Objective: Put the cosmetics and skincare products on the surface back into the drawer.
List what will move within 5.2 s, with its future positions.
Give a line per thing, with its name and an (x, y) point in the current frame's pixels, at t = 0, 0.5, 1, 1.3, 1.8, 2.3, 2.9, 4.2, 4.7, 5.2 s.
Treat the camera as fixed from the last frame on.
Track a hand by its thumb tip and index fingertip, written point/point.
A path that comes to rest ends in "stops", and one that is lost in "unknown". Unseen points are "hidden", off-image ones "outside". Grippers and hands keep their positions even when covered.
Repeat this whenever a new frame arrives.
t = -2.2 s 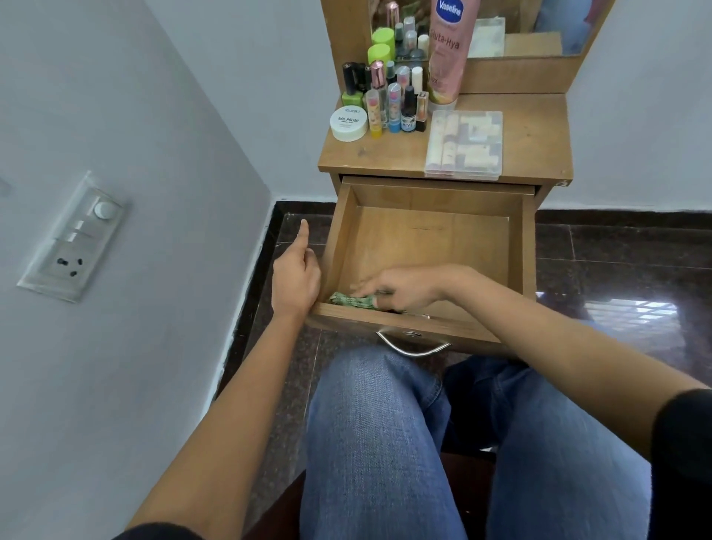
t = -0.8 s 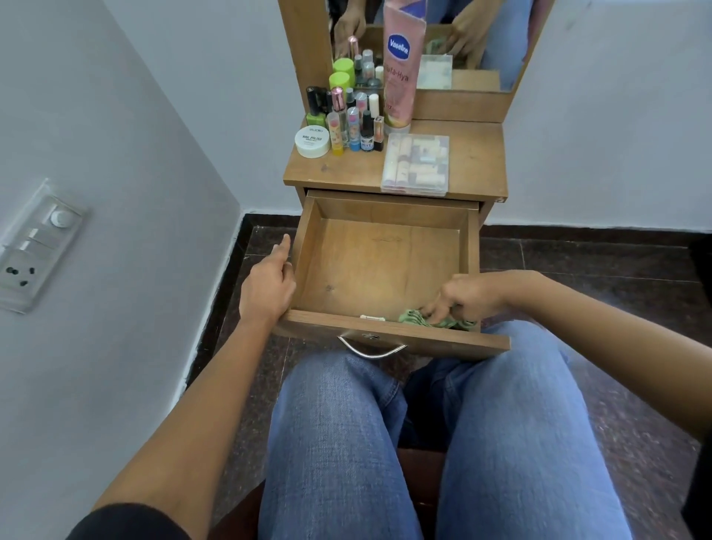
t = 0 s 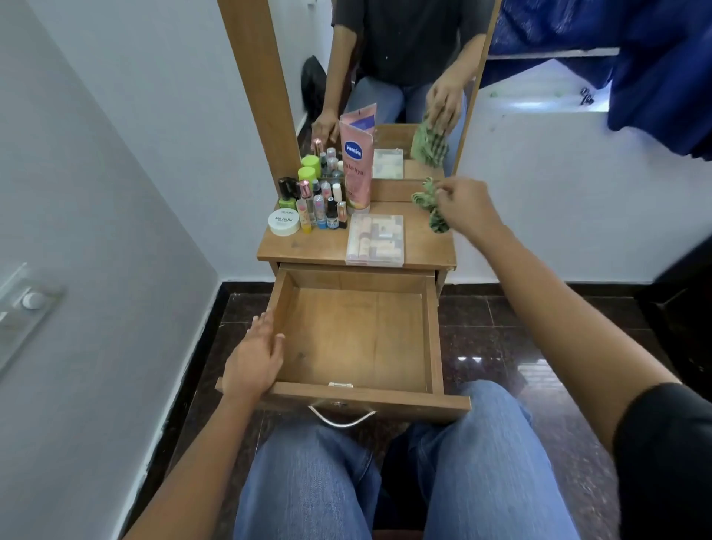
green checked cloth: (432, 205) (422, 221) (428, 224) (428, 220) (431, 226) stops
clear plastic cosmetics box: (375, 239) (375, 239) (375, 239) (375, 239) (376, 238) (369, 299) (393, 314) (386, 312) stops
left hand: (279, 332)/(270, 305) (284, 332)/(271, 306) (326, 311)/(310, 287) (357, 264)/(350, 271) (371, 252)/(363, 260) (361, 322)/(359, 321) (384, 332)/(370, 321) (316, 228)/(308, 223) (310, 216)/(294, 208) (309, 213)/(301, 211)
right hand: (442, 190)/(435, 189) (418, 246)/(424, 219) (436, 253)/(426, 219) (422, 244)/(425, 214) (421, 289)/(422, 250) (438, 298)/(427, 252) (443, 301)/(425, 256) (345, 227)/(353, 212) (341, 225)/(350, 213) (325, 198)/(335, 188)

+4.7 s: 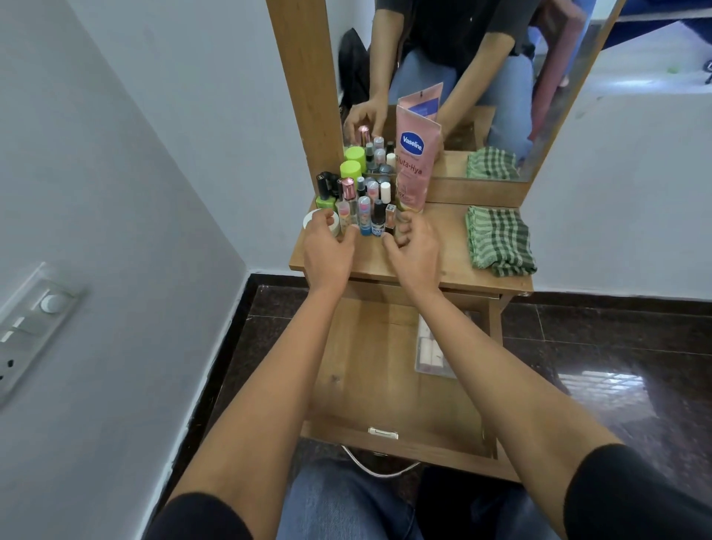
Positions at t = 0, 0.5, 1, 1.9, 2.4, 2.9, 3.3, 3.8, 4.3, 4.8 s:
yellow lip balm tube: (344, 216) (342, 216) (324, 252) (311, 391) (305, 395) (293, 400) (293, 400) (293, 400) (293, 400) hidden
blue lip balm tube: (365, 216) (365, 216) (360, 213) (340, 392) (328, 395) (312, 393) (309, 397) stops
left hand: (352, 224)/(333, 212) (350, 219)/(341, 216) (329, 249)/(322, 247) (312, 400)/(315, 391) (295, 401)/(315, 381) (280, 368)/(298, 349) (279, 366)/(296, 347) (285, 343)/(301, 326) (328, 244)/(328, 226) (338, 240)/(339, 223)
right hand: (388, 234)/(400, 220) (372, 204)/(384, 192) (360, 212)/(370, 206) (344, 397)/(341, 390) (335, 403)/(326, 395) (323, 400)/(307, 389) (321, 403)/(306, 398) (341, 372)/(320, 355) (384, 232)/(385, 206) (379, 216)/(380, 196)

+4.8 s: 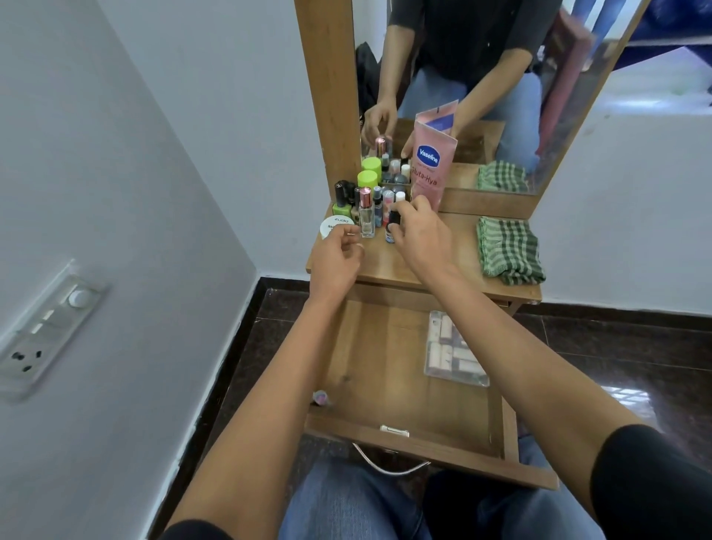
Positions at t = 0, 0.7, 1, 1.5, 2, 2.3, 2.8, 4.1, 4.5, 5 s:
clear nail polish with black cap: (393, 227) (398, 307) (404, 316) (401, 308) stops
glass perfume bottle with metallic pink cap: (367, 213) (367, 213) (367, 213) (367, 213) (367, 213) (367, 213) (366, 212) (341, 259) (335, 347) (326, 368)
small blue bottle with grey cap: (377, 207) (377, 207) (377, 207) (377, 207) (377, 207) (377, 207) (377, 207) (372, 239) (359, 338) (352, 353)
left hand: (354, 245)/(355, 229) (342, 348)/(343, 329) (346, 352)/(345, 335) (346, 353)/(346, 337) (350, 348)/(347, 331) (363, 289)/(359, 276) (368, 218)/(351, 204) (342, 262)/(333, 244) (336, 358)/(339, 334) (331, 372)/(326, 360)
right hand: (394, 223)/(396, 205) (401, 303)/(402, 297) (408, 319)/(407, 310) (410, 319)/(410, 308) (409, 299)/(411, 296) (406, 243)/(402, 230) (393, 210)/(394, 187) (381, 224)/(382, 223) (364, 325)/(363, 323) (356, 351)/(353, 343)

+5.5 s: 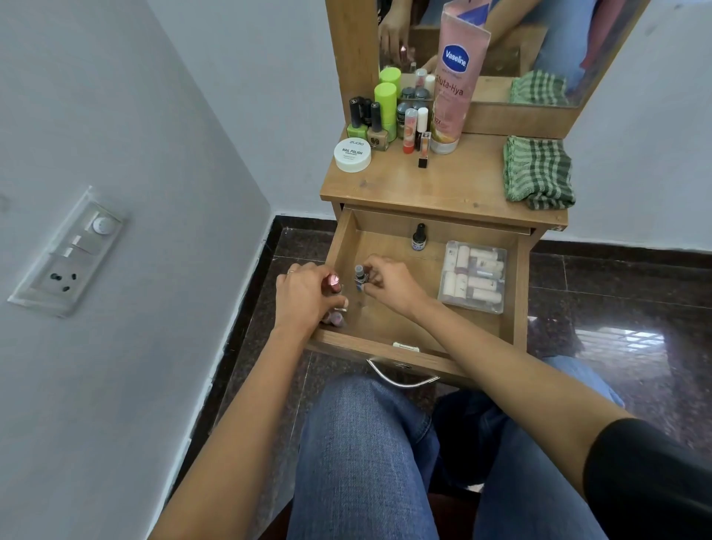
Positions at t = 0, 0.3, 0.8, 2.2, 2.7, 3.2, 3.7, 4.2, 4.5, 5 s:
small blue bottle with grey cap: (360, 277) (354, 275) (343, 275) (338, 269) stops
red-pink lip balm tube: (409, 130) (409, 130) (409, 130) hidden hidden (392, 205) (369, 319) (366, 325) (349, 321) (348, 322)
left hand: (347, 299)/(335, 286) (349, 296)/(336, 277) (340, 298)/(336, 264) (365, 155)/(358, 151) (361, 161)/(356, 155) (349, 175)/(345, 169) (326, 264)/(325, 255) (320, 267)/(321, 263) stops
right hand: (366, 286)/(363, 273) (361, 285)/(360, 272) (356, 284)/(349, 278) (408, 115)/(400, 105) (414, 117)/(405, 108) (399, 188)/(392, 179) (371, 320)/(357, 311) (374, 331)/(365, 323) (360, 329)/(350, 319) (371, 297)/(362, 291)

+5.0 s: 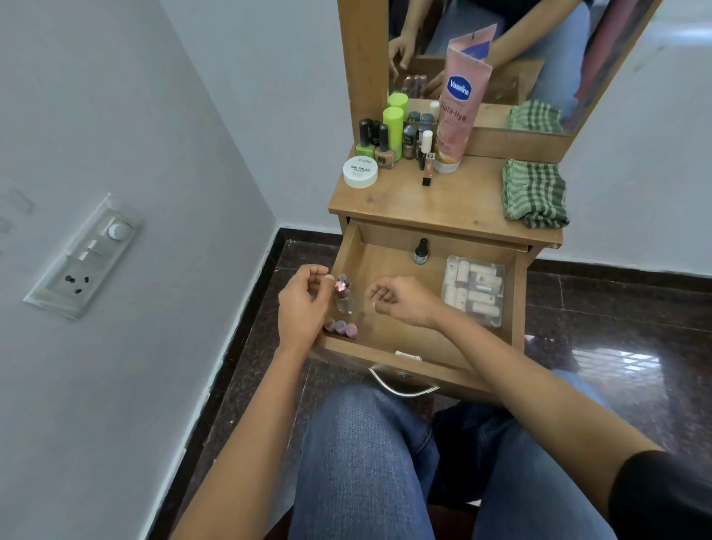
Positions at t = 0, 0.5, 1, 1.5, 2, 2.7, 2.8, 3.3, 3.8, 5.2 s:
beige nail polish with black cap: (384, 149) (384, 149) (384, 149) (385, 143) (385, 151) (362, 218) (361, 235) (363, 239) (366, 240) (366, 234)
grey glitter nail polish with black cap: (409, 143) (409, 143) hidden hidden hidden (395, 213) (391, 237) (382, 249) (382, 250) (383, 241)
left hand: (330, 275)/(329, 271) (368, 201)/(366, 200) (381, 148)/(373, 133) (385, 140)/(383, 118) (375, 148)/(375, 134) (358, 209)/(355, 196) (358, 231)/(359, 217) (363, 241)/(361, 230) (360, 237)/(360, 229) (360, 234)/(356, 223)
right hand: (376, 306)/(366, 300) (438, 155)/(433, 145) (423, 128)/(414, 121) (418, 132)/(412, 120) (416, 133)/(414, 127) (397, 208)/(402, 202) (391, 236)/(393, 227) (380, 254)/(380, 241) (382, 261)/(385, 245) (372, 247)/(391, 243)

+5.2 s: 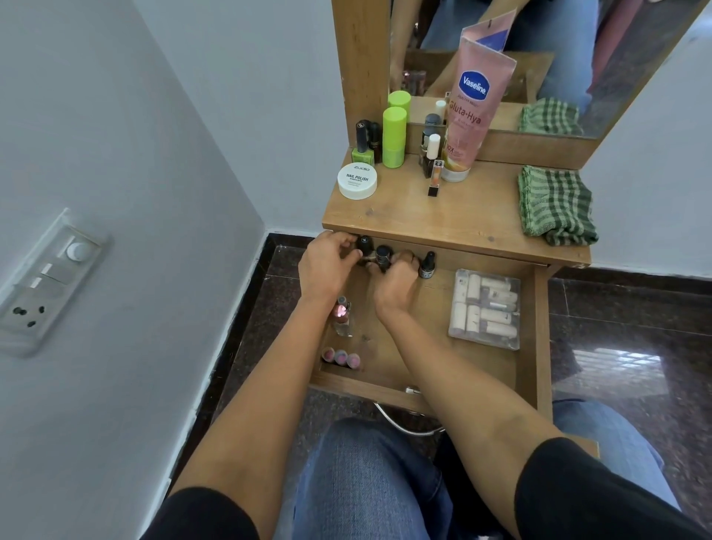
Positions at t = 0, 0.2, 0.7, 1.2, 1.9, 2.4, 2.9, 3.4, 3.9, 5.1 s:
green nail polish with black cap: (363, 147) (363, 147) (363, 147) (363, 147) (367, 143) (365, 143) (347, 128) (335, 145) (349, 234) (364, 272)
dark maroon nail polish with black cap: (375, 143) (375, 143) (375, 143) (375, 143) (375, 143) (375, 143) (375, 143) (374, 131) (395, 200) (399, 274)
left hand: (358, 251)/(353, 239) (358, 253)/(353, 239) (356, 257)/(352, 243) (361, 212)/(354, 220) (372, 132)/(357, 127) (365, 148)/(357, 138) (347, 125)/(342, 117) (328, 146)/(322, 124) (345, 238)/(352, 223) (358, 276)/(363, 261)
right hand: (371, 264)/(392, 259) (379, 270)/(392, 260) (386, 278)/(390, 268) (391, 240)/(394, 233) (407, 110)/(394, 94) (407, 109)/(395, 96) (383, 118)/(382, 113) (378, 105)/(380, 97) (398, 189)/(397, 183) (401, 284)/(405, 275)

